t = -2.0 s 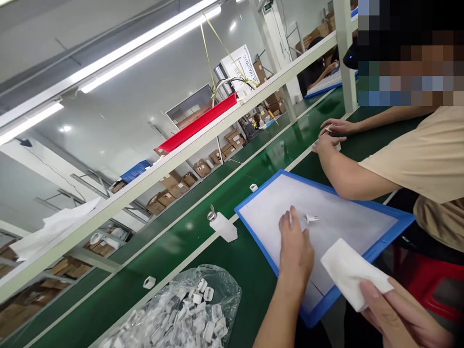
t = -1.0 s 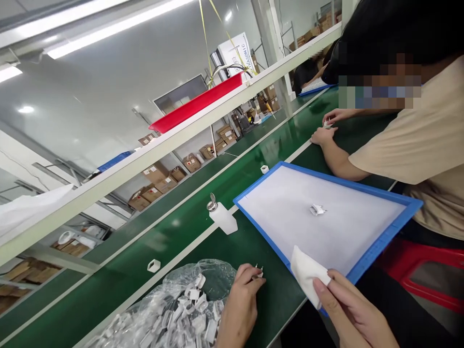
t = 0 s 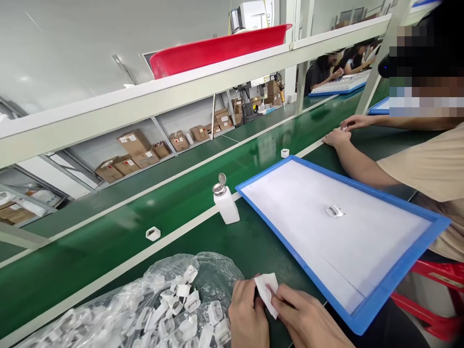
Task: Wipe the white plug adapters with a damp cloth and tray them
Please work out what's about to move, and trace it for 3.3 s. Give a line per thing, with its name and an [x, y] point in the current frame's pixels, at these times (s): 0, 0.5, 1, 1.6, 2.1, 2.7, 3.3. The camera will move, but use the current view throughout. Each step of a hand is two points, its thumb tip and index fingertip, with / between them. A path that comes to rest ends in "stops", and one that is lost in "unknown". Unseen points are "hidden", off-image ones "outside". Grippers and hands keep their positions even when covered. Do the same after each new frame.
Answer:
white wiping cloth: [268, 290] [264, 283] [261, 275] [278, 302] [285, 333] outside [297, 322]
white plug adapter: [256, 289] [257, 292] [257, 284] [265, 307] [256, 295] [272, 301] hidden
left hand: [252, 295]/[265, 285] [250, 296]/[264, 287] [252, 295]/[263, 284] [254, 314]/[274, 297] [267, 306]/[255, 285] [275, 320]/[275, 313] unknown
right hand: [275, 307]/[270, 313] [278, 300]/[271, 314] [273, 289]/[267, 304] [285, 298]/[292, 330] outside outside outside/[296, 344]

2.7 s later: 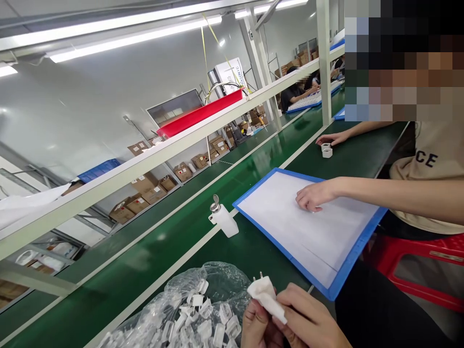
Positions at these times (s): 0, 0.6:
white wiping cloth: [269, 301] [272, 289]
right hand: [279, 317]/[268, 321] [286, 303]/[272, 304]

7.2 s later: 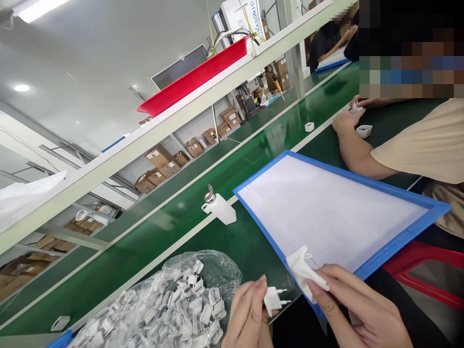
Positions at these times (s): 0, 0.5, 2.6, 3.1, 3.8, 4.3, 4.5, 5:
white wiping cloth: [305, 272] hidden [283, 290] [263, 303] [267, 285] [278, 271] [276, 271] [255, 273]
white plug adapter: [273, 300] [280, 284] [273, 216] stops
white plug adapter: hidden hidden hidden hidden hidden [265, 279] [262, 282] [256, 285]
left hand: [258, 299]/[268, 285] [272, 288]/[285, 277] [213, 315]/[223, 312] [197, 275]/[202, 267] [237, 311]/[260, 288] [267, 281]/[258, 270] [261, 288]/[266, 273] [248, 295]/[260, 280]

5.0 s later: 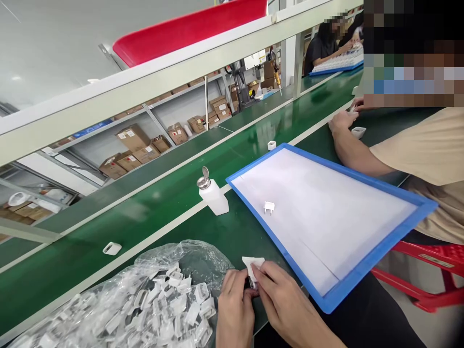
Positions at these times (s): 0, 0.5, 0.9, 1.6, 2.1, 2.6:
white wiping cloth: [253, 268] [260, 283] [262, 284] [262, 294] [253, 275] [283, 292]
right hand: [264, 283]/[245, 267] [271, 299]/[249, 283] [269, 300]/[250, 288] [271, 313]/[253, 293] [266, 296]/[248, 273] [288, 310]/[282, 316]

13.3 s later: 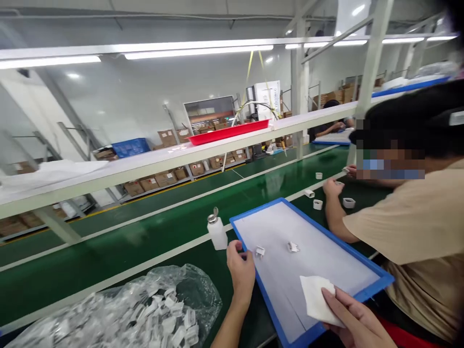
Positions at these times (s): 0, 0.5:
white wiping cloth: [319, 299] [247, 243]
left hand: [245, 250]/[243, 241] [221, 229]/[217, 225]
right hand: [322, 289]/[314, 286] [247, 236]/[246, 238]

